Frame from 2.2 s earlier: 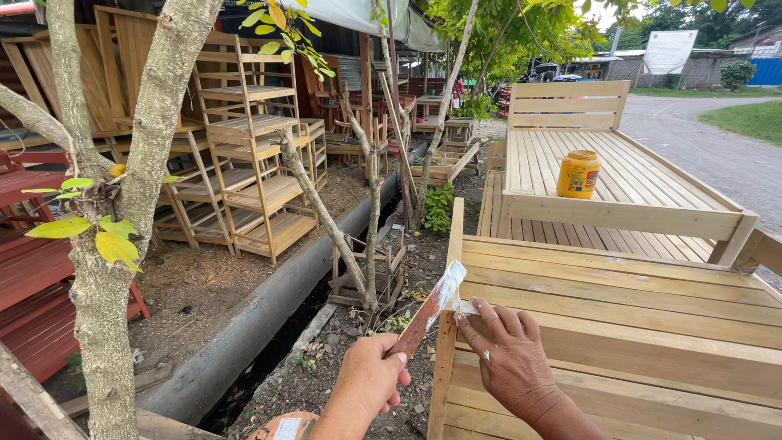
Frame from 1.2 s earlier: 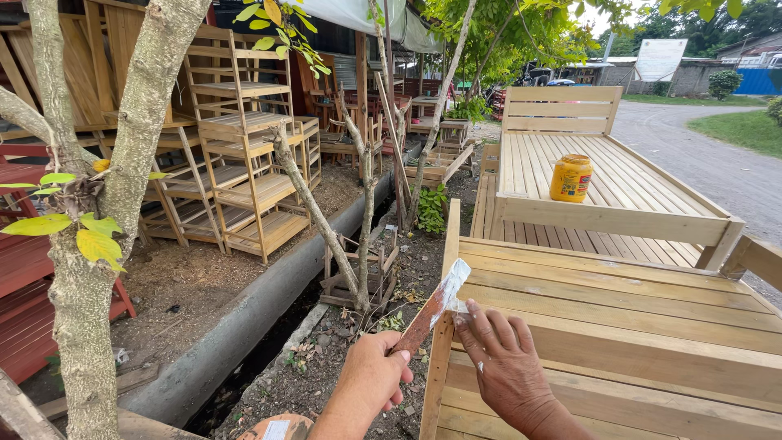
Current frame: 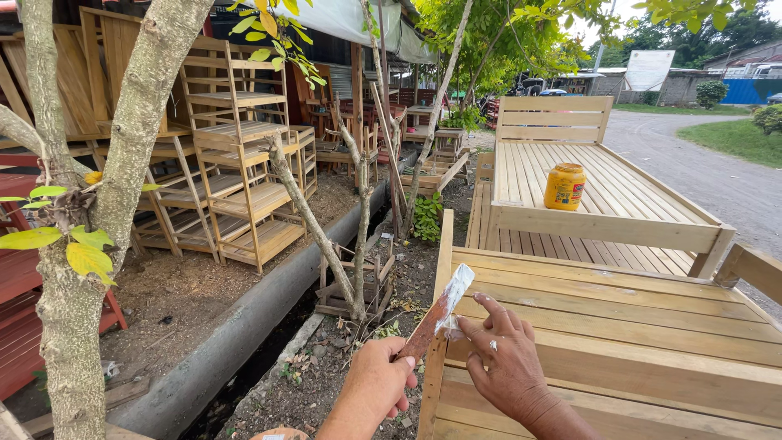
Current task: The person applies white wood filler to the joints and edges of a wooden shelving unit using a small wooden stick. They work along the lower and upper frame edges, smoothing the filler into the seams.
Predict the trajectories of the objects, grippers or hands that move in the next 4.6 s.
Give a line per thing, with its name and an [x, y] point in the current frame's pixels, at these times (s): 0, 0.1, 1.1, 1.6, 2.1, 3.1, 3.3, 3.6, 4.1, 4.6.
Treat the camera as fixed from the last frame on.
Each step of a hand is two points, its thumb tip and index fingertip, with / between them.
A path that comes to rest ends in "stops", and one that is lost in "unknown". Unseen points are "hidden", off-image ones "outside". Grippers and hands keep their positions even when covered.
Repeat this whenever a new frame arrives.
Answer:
wooden stick tipped with white filler: [435, 315] [435, 315] [424, 329] [423, 328] [426, 328] [425, 319] [424, 317] [432, 305] [435, 303] [446, 303]
left hand: [411, 360]/[418, 359] [410, 361]/[418, 359] [398, 375]/[405, 379] [397, 375]/[406, 372] [400, 373]/[409, 372] [401, 363]/[408, 364] [405, 358]/[412, 358] [415, 346]/[422, 350] [419, 341]/[427, 345] [425, 338]/[432, 344]
right hand: [476, 358]/[458, 317] [475, 359]/[452, 323] [483, 347]/[465, 329] [475, 377]/[451, 340] [474, 377]/[452, 330] [475, 375]/[450, 339] [479, 375]/[456, 337] [477, 374]/[448, 337] [485, 342]/[472, 298] [495, 305]/[476, 256]

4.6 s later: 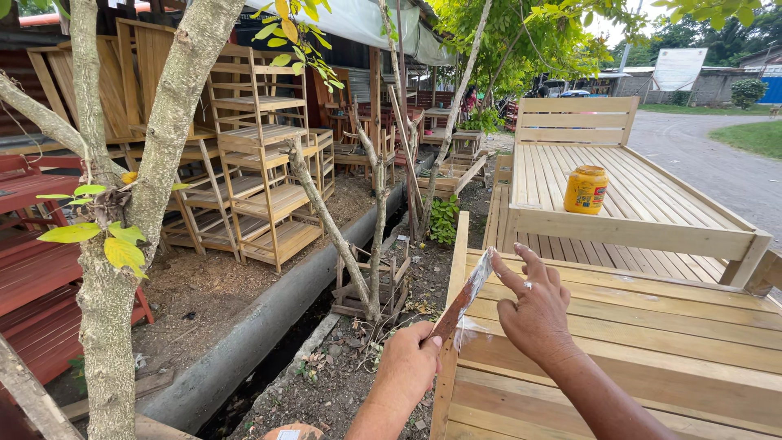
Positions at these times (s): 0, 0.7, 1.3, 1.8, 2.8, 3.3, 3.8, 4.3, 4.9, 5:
wooden stick tipped with white filler: [459, 303] [462, 305] [464, 304] [456, 292] [462, 286] stops
left hand: [437, 337]/[444, 344] [437, 343]/[440, 325] [442, 347]/[442, 322] [442, 331]/[442, 315] [447, 323]/[446, 309] stops
right hand: [509, 306]/[490, 256] [524, 300]/[500, 267] [524, 307]/[494, 280] [492, 379]/[465, 351] [489, 377]/[471, 337] [491, 383]/[472, 342] [489, 384]/[469, 348] [488, 390]/[471, 352] [498, 384]/[479, 337] [493, 382]/[478, 337]

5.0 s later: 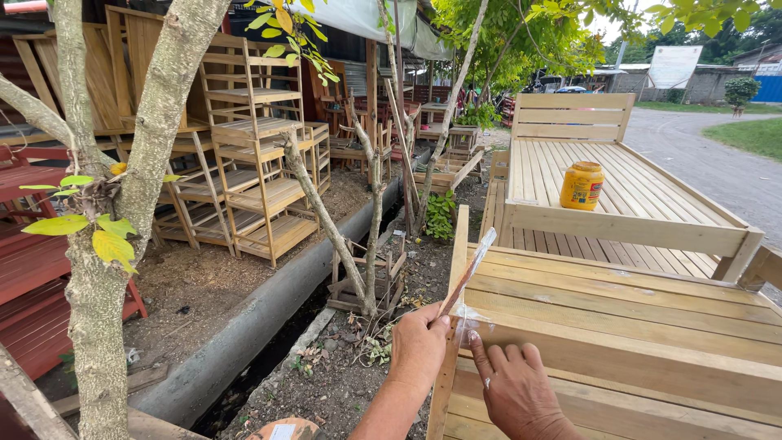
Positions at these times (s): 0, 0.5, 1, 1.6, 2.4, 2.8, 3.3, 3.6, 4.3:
left hand: [445, 316]/[447, 303] [447, 317]/[447, 305] [448, 318]/[449, 305] [448, 317]/[447, 304] [454, 314]/[453, 302] [451, 318]/[451, 302] [448, 324]/[456, 333] stops
right hand: [489, 378]/[475, 333] [500, 378]/[477, 334] [500, 386]/[473, 344] [502, 382]/[474, 346] [512, 381]/[490, 337] [508, 359]/[489, 332] [508, 329]/[492, 273] [501, 328]/[471, 273] [517, 314]/[486, 262]

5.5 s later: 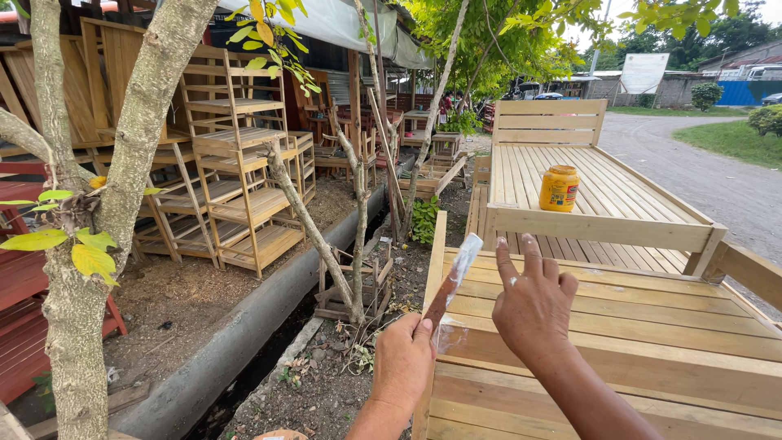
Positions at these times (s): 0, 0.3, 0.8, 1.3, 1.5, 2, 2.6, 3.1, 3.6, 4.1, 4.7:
wooden stick tipped with white filler: [446, 291] [435, 282] [436, 284] [435, 281] [433, 280] [436, 281] [434, 279] [440, 282] [435, 288] [440, 290] [430, 309]
right hand: [513, 296]/[503, 246] [469, 366]/[458, 359] [453, 395]/[448, 365] [457, 410]/[443, 366] [457, 400]/[443, 375] [465, 402]/[447, 363] [463, 402]/[441, 367] [465, 418]/[442, 392] [472, 404]/[466, 373] [464, 385]/[447, 367] [462, 335]/[446, 290]

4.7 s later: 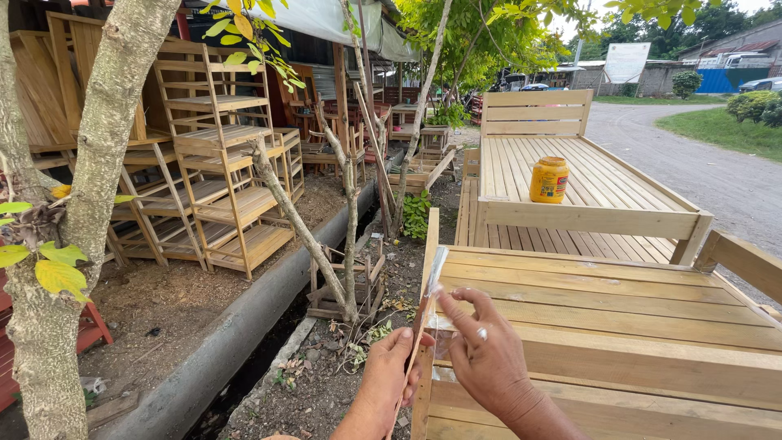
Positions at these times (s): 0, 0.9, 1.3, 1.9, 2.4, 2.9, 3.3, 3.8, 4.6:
left hand: [407, 333]/[430, 347] [420, 333]/[428, 361] [421, 334]/[429, 364] [419, 336]/[428, 364] [421, 339]/[430, 368] [417, 336]/[425, 364] stops
right hand: [458, 338]/[439, 292] [484, 306]/[451, 274] [491, 304]/[459, 267] [483, 404]/[463, 373] [487, 412]/[477, 373] [490, 403]/[481, 370] [471, 409]/[461, 374] [483, 414]/[467, 373] [462, 418]/[445, 377]

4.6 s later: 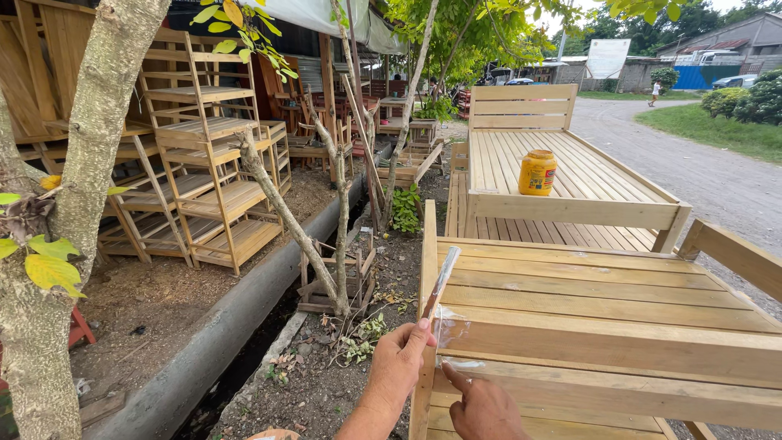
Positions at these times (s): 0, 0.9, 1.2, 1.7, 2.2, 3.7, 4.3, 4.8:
wooden stick tipped with white filler: [435, 295] [427, 306] [436, 301] [454, 312] [451, 318] [477, 335] [488, 316] [483, 313]
left hand: [424, 322]/[432, 348] [414, 332]/[423, 362] [424, 327]/[431, 355] [440, 340]/[446, 367] [428, 333]/[452, 364] [453, 347]/[471, 387] [465, 327]/[484, 368] [460, 327]/[479, 368]
right hand: [465, 404]/[446, 365] [460, 399]/[453, 350] [451, 405]/[439, 362] [505, 395]/[491, 357] [497, 342]/[494, 297] [522, 345]/[530, 281] [517, 391]/[504, 371] [509, 395]/[502, 368]

